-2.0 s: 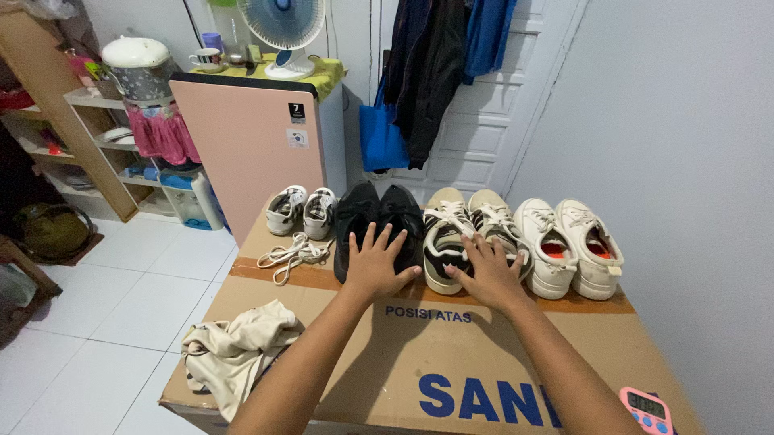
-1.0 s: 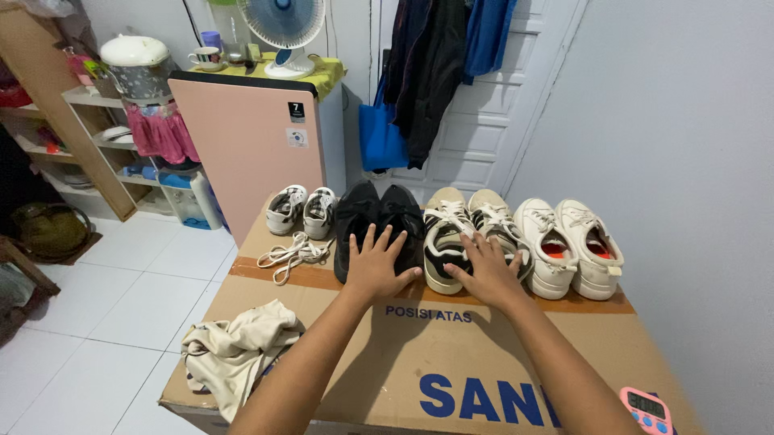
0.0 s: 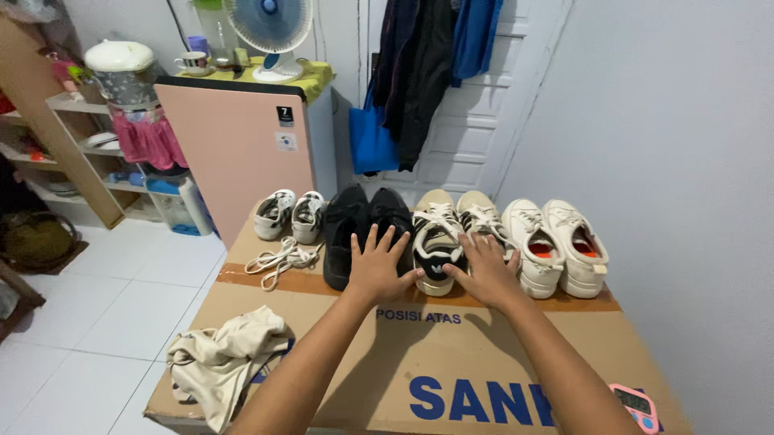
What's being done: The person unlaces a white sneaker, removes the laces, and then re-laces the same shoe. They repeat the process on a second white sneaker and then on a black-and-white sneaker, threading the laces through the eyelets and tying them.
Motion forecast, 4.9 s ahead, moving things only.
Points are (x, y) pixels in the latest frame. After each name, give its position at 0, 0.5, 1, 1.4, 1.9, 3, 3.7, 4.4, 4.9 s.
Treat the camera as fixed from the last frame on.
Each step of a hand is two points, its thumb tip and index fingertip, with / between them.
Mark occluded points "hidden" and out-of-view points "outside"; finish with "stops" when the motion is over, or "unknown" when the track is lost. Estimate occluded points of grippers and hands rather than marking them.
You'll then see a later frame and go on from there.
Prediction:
white sneaker with orange insole: (576, 245) (576, 245) (574, 244) (583, 233) (510, 238) (403, 363) stops
white shoelace: (568, 221) (568, 221) (568, 221) (577, 214) (503, 212) (398, 322) (404, 320) (408, 322) (410, 325)
left hand: (422, 273)/(406, 233) (495, 278)/(480, 234) (553, 298)/(535, 255) (545, 292)/(528, 252) (520, 267)/(465, 221) (394, 349)/(379, 309) (394, 336)/(391, 322) (404, 325)/(404, 319) (408, 314)/(403, 319)
right hand: (445, 269)/(462, 234) (517, 268)/(538, 237) (566, 290)/(580, 258) (590, 276)/(592, 264) (523, 322)/(533, 298) (405, 358)/(409, 314) (421, 313)/(417, 312) (418, 326)/(413, 325) (413, 327)/(416, 321)

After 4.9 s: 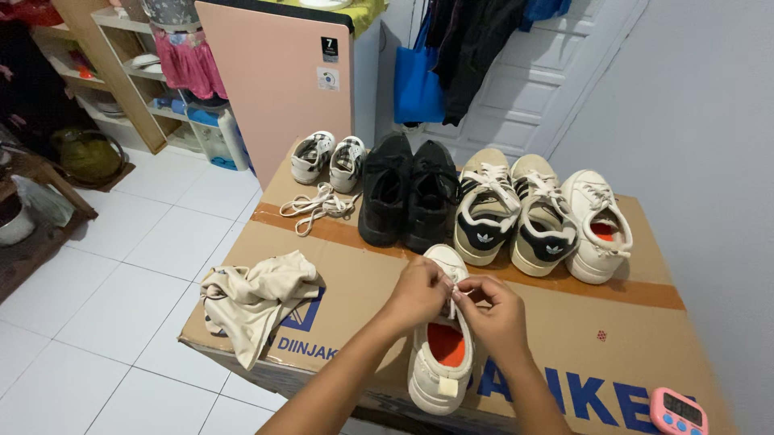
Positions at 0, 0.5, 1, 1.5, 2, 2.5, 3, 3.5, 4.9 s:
white shoelace: (452, 291) (452, 287) (455, 290) (461, 293) (449, 290) (442, 279) (448, 287) (438, 281) (451, 284)
left hand: (451, 279)/(443, 284) (439, 275)/(439, 282) (438, 274)/(437, 281) (442, 299)/(441, 290) (444, 283)/(441, 286) (397, 238)/(401, 239) (436, 311)/(437, 243) (421, 296)/(413, 261) (436, 301)/(446, 285)
right hand: (456, 294)/(459, 288) (458, 285)/(455, 284) (491, 294)/(483, 289) (524, 297)/(528, 292) (457, 301)/(456, 287) (483, 295)/(467, 304) (463, 312)/(471, 289) (468, 303)/(457, 280) (448, 318)/(470, 308)

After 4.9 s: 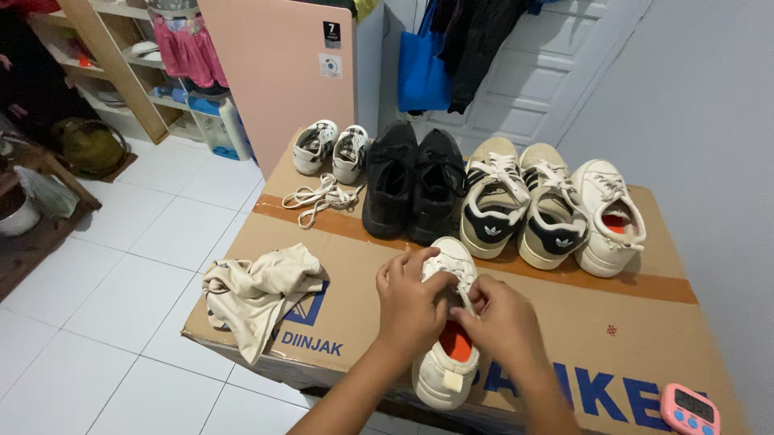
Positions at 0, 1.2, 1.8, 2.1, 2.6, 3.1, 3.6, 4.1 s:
white shoelace: (458, 279) (450, 276) (436, 273) (438, 273) (475, 278) (457, 283) (472, 286) (478, 295)
left hand: (443, 297)/(453, 281) (398, 242)/(375, 206) (424, 281)/(411, 255) (424, 281)/(411, 257) (427, 283)/(419, 259) (439, 293)/(454, 277) (456, 300)/(462, 287) (454, 299)/(461, 285)
right hand: (455, 313)/(477, 303) (462, 294)/(476, 278) (456, 292)/(447, 283) (442, 289)/(451, 288) (540, 248)/(548, 245) (457, 308)/(472, 296) (476, 293)/(489, 289) (521, 297)/(518, 291)

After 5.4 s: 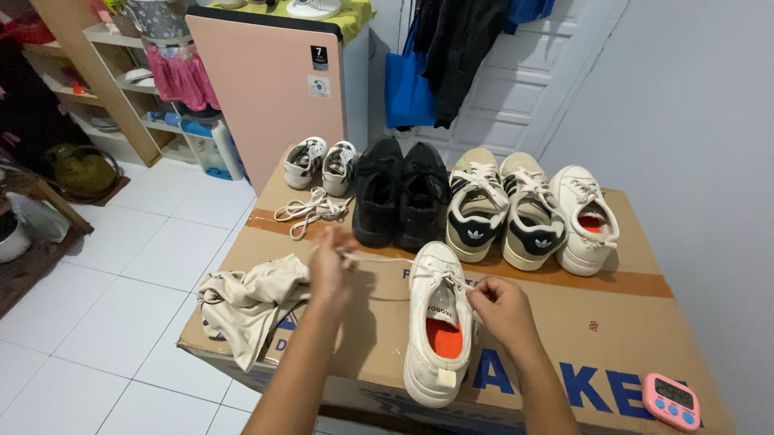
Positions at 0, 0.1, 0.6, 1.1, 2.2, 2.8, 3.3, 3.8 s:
white shoelace: (417, 268) (408, 268) (428, 271) (426, 273) (464, 284) (455, 281) (453, 281) (427, 269)
left hand: (328, 229)/(342, 229) (317, 229)/(301, 227) (428, 303)/(433, 247) (407, 283)/(398, 260) (413, 289)/(421, 267) (438, 304)/(444, 279) (435, 291)/(431, 281) (352, 237)/(351, 252)
right hand: (470, 291)/(469, 299) (465, 293)/(468, 296) (442, 275)/(437, 266) (460, 291)/(441, 273) (547, 306)/(555, 272) (455, 293)/(463, 282) (462, 293)/(470, 290) (457, 293)/(467, 287)

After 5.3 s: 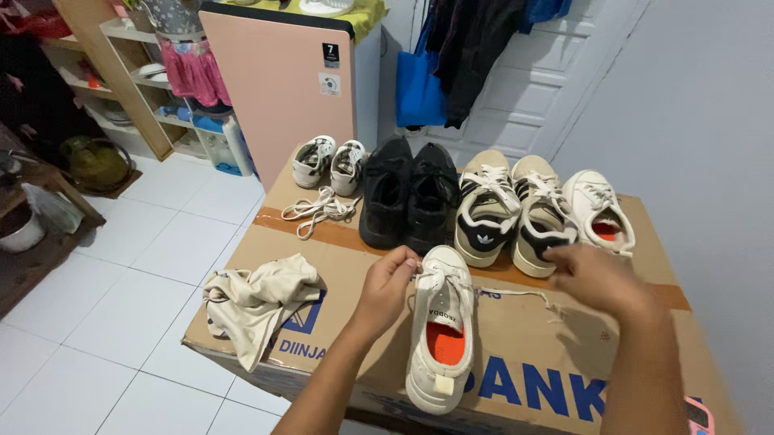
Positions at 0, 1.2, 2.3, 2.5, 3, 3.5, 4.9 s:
white shoelace: (466, 283) (457, 281) (465, 282) (467, 286) (431, 277) (445, 273) (471, 285)
left hand: (411, 261)/(418, 273) (453, 287)/(446, 286) (467, 299)/(455, 303) (464, 278)/(446, 295) (278, 205)/(294, 241) (439, 294)/(439, 253) (439, 296)/(424, 260)
right hand: (547, 268)/(546, 247) (465, 291)/(452, 284) (467, 279)/(473, 295) (478, 275)/(477, 285) (495, 280)/(490, 273) (449, 294)/(442, 265) (536, 274)/(534, 254)

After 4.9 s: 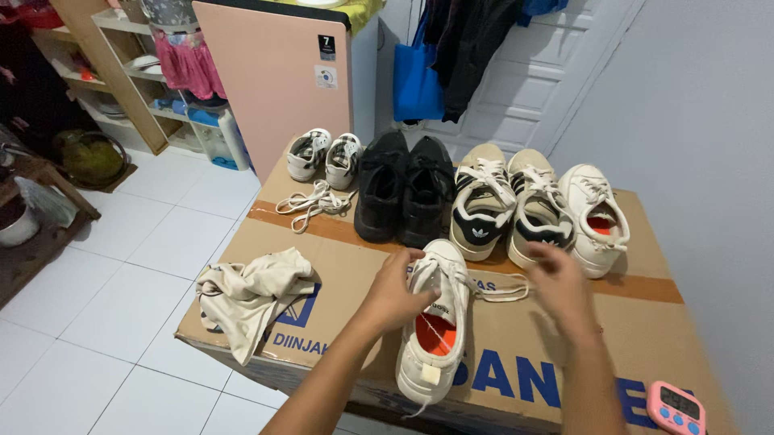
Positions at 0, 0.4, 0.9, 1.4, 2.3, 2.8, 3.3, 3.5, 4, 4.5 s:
white shoelace: (466, 280) (438, 272) (453, 275) (473, 268) (451, 268) (459, 273) (456, 271) (429, 259) (379, 272) (392, 253)
left hand: (434, 291)/(418, 255) (424, 312)/(409, 292) (404, 285)/(405, 276) (387, 251)/(387, 249) (418, 272)/(420, 255) (424, 292)/(447, 257) (436, 248)/(436, 252) (372, 224)/(381, 227) (350, 209)/(346, 196) (370, 225)/(378, 228)
right hand: (530, 269)/(529, 249) (440, 268)/(443, 266) (480, 250)/(474, 257) (567, 245)/(555, 246) (464, 260)/(465, 257) (465, 294)/(469, 277) (468, 295)/(469, 285) stops

